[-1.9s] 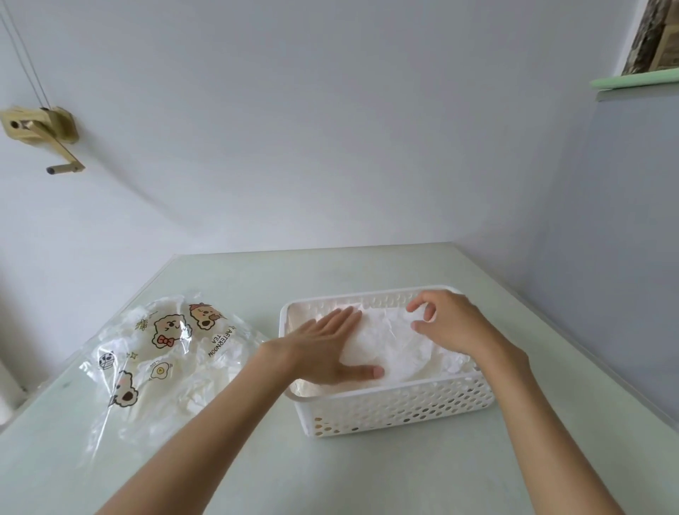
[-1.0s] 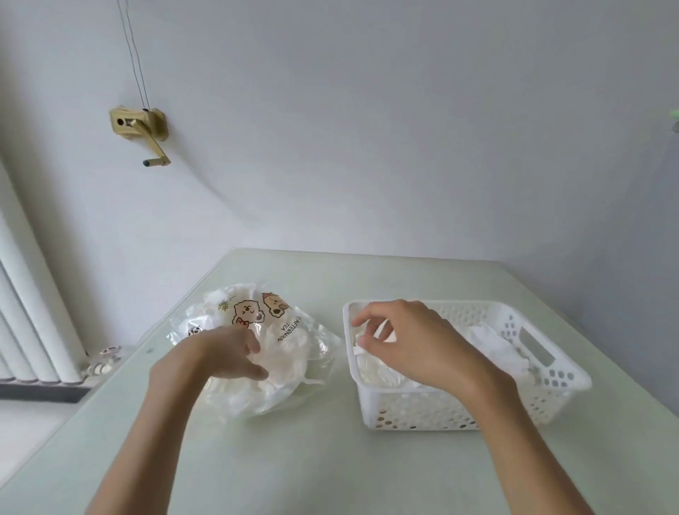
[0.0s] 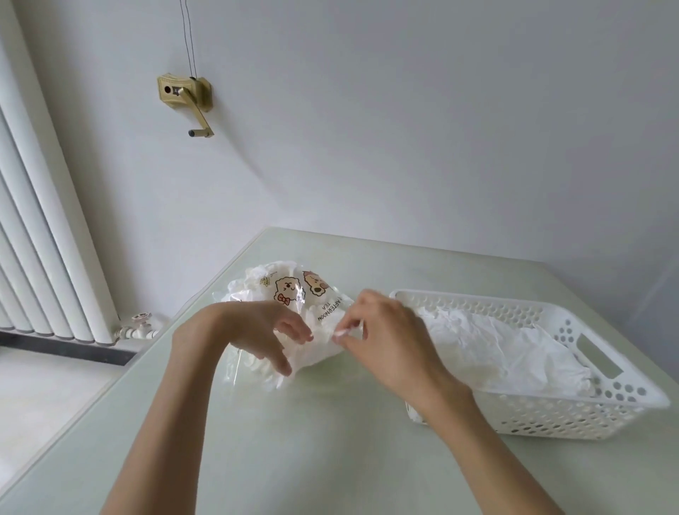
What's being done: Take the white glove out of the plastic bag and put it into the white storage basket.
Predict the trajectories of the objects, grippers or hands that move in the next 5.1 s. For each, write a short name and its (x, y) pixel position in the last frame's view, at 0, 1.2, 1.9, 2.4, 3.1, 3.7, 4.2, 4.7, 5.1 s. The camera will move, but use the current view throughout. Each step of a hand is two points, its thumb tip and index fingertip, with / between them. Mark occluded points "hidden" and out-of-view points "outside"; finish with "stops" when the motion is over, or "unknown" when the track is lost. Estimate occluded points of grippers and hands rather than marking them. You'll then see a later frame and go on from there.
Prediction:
white glove: (316, 345) (341, 328) (465, 293) (427, 330) (385, 279) (501, 299) (640, 325) (549, 284) (500, 339)
left hand: (291, 372)/(317, 341) (317, 332)/(305, 316) (318, 344)/(315, 330) (419, 319)/(412, 286) (393, 258)/(376, 276) (511, 319)/(478, 238) (556, 268)/(517, 308) (437, 213)/(442, 231) (449, 295)/(448, 297)
right hand: (334, 330)/(334, 334) (366, 295)/(374, 303) (449, 240)/(461, 233) (411, 265)/(386, 268) (405, 267)/(397, 274) (511, 261)/(502, 269) (660, 252)/(633, 259) (567, 224)/(557, 238) (544, 301)/(538, 306)

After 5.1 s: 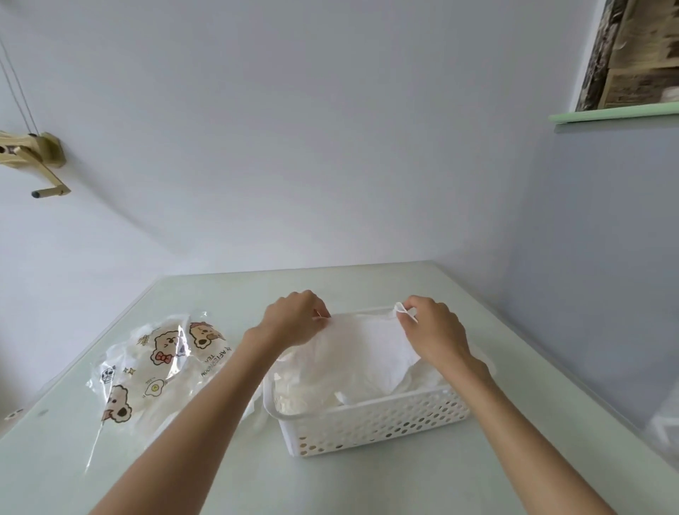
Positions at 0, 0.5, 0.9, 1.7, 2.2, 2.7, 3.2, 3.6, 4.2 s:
white glove: (355, 353) (369, 356) (365, 360) (363, 363) (309, 376) stops
white glove: hidden hidden hidden hidden hidden (179, 406) (185, 402) (189, 399) (215, 380)
left hand: (325, 316)/(327, 318) (340, 349)/(309, 347) (281, 321)/(297, 304) (339, 400)/(339, 333) (204, 386)/(208, 341) (156, 382)/(161, 396) (168, 381)/(181, 362) (190, 393)/(188, 384) (177, 392)/(175, 387)
right hand: (402, 304)/(403, 308) (423, 312)/(421, 313) (414, 314)/(417, 307) (413, 392)/(393, 342) (335, 363)/(323, 327) (189, 406)/(197, 399) (204, 365)/(206, 377) (216, 342)/(220, 350) (243, 334)/(248, 348)

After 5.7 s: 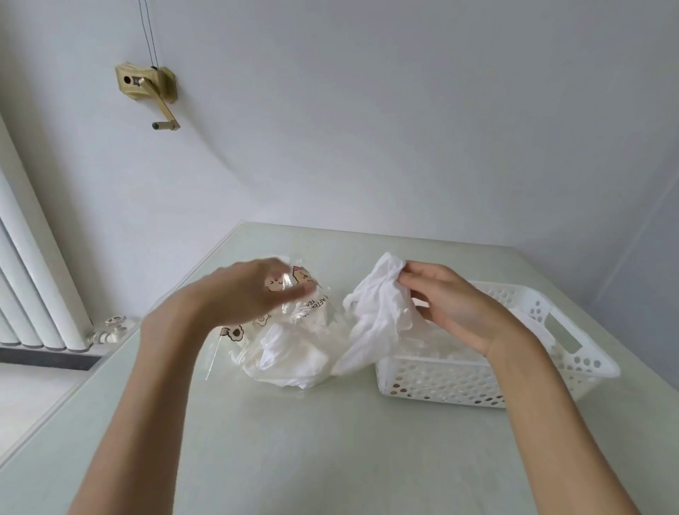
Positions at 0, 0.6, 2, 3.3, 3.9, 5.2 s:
white glove: (377, 310) (354, 299) (532, 331) (529, 276) (468, 314) (462, 331)
left hand: (322, 291)/(303, 269) (358, 260)/(349, 268) (493, 309)/(483, 311) (449, 239)/(453, 250) (407, 275)/(411, 284) (445, 358)/(425, 301)
right hand: (391, 273)/(372, 280) (358, 296)/(375, 256) (533, 253)/(513, 258) (621, 219)/(622, 216) (525, 303)/(525, 292) (473, 359)/(476, 313)

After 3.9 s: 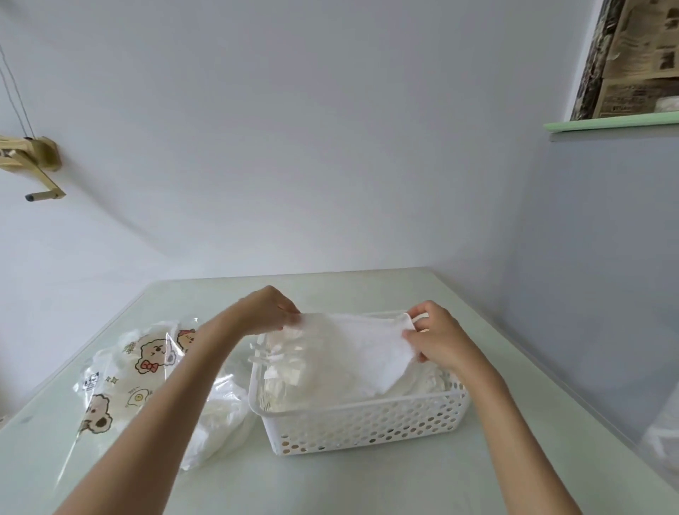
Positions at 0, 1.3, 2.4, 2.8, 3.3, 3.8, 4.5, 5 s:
white glove: (348, 353) (346, 370) (322, 378) (322, 378) (322, 378) (322, 378) hidden hidden
white glove: hidden hidden (146, 434) (155, 417) (138, 404) (161, 408) (191, 358) (195, 378)
left hand: (297, 321)/(301, 328) (339, 400)/(324, 341) (123, 405)/(140, 412) (147, 390)/(170, 356) (161, 344)/(157, 357) (134, 377)/(131, 373) (162, 417)/(177, 366) (197, 319)/(194, 329)
right hand: (407, 329)/(406, 319) (364, 396)/(374, 345) (162, 414)/(172, 402) (180, 375)/(190, 396) (150, 393)/(183, 365) (201, 339)/(207, 345) (232, 325)/(221, 326) (236, 330)/(238, 325)

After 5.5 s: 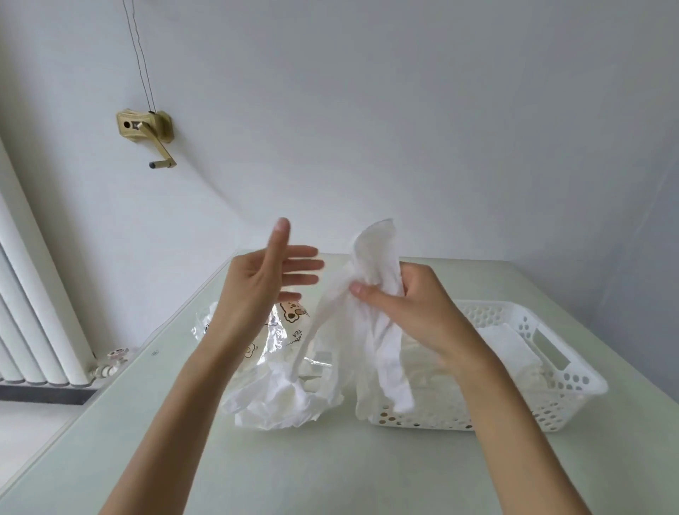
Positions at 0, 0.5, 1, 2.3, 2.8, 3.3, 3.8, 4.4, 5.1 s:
white glove: (369, 319) (443, 316) (512, 315) (466, 349) (454, 349) (466, 354) stops
white glove: hidden hidden hidden hidden hidden (281, 390) (294, 351) (314, 342) (325, 324)
left hand: (292, 223)/(322, 248) (416, 273)/(413, 294) (477, 284)/(458, 302) (448, 369)/(439, 314) (450, 372)/(427, 308) (246, 371)/(249, 362) (253, 354)/(261, 346) (288, 353)/(277, 351) (274, 351)/(263, 350)
right hand: (346, 283)/(359, 291) (473, 268)/(437, 246) (537, 258)/(549, 242) (514, 321)/(507, 320) (496, 350)/(483, 330) (301, 341)/(309, 346) (307, 318)/(322, 346) (335, 297)/(331, 312) (338, 289)/(335, 292)

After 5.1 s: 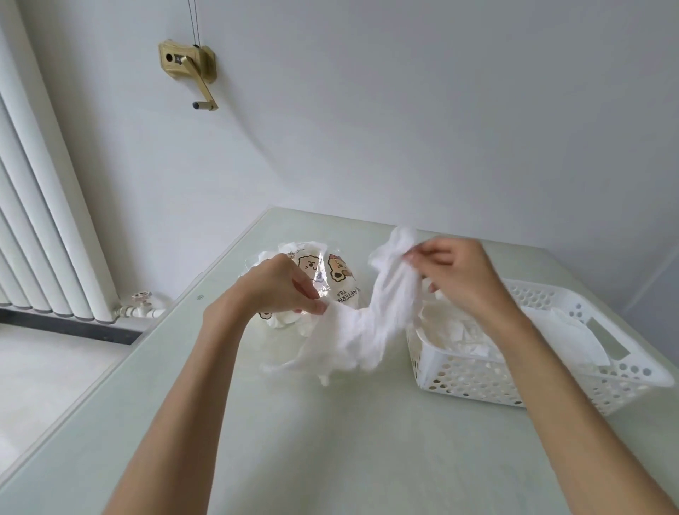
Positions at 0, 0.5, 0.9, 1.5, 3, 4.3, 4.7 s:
white glove: (395, 287) (446, 275) (531, 266) (551, 295) (519, 323) (552, 332) (552, 332)
white glove: (331, 342) (347, 363) (347, 363) (347, 363) (347, 363) (347, 363) (337, 364)
left hand: (330, 309)/(319, 306) (346, 323)/(337, 300) (509, 274)/(474, 300) (532, 251)/(467, 269) (476, 260)/(479, 243) (488, 330)/(462, 278) (306, 335)/(312, 325)
right hand: (406, 253)/(403, 256) (482, 236)/(464, 230) (546, 229)/(522, 208) (527, 282)/(520, 261) (566, 308)/(556, 306) (537, 346)/(514, 291) (358, 363)/(360, 325)

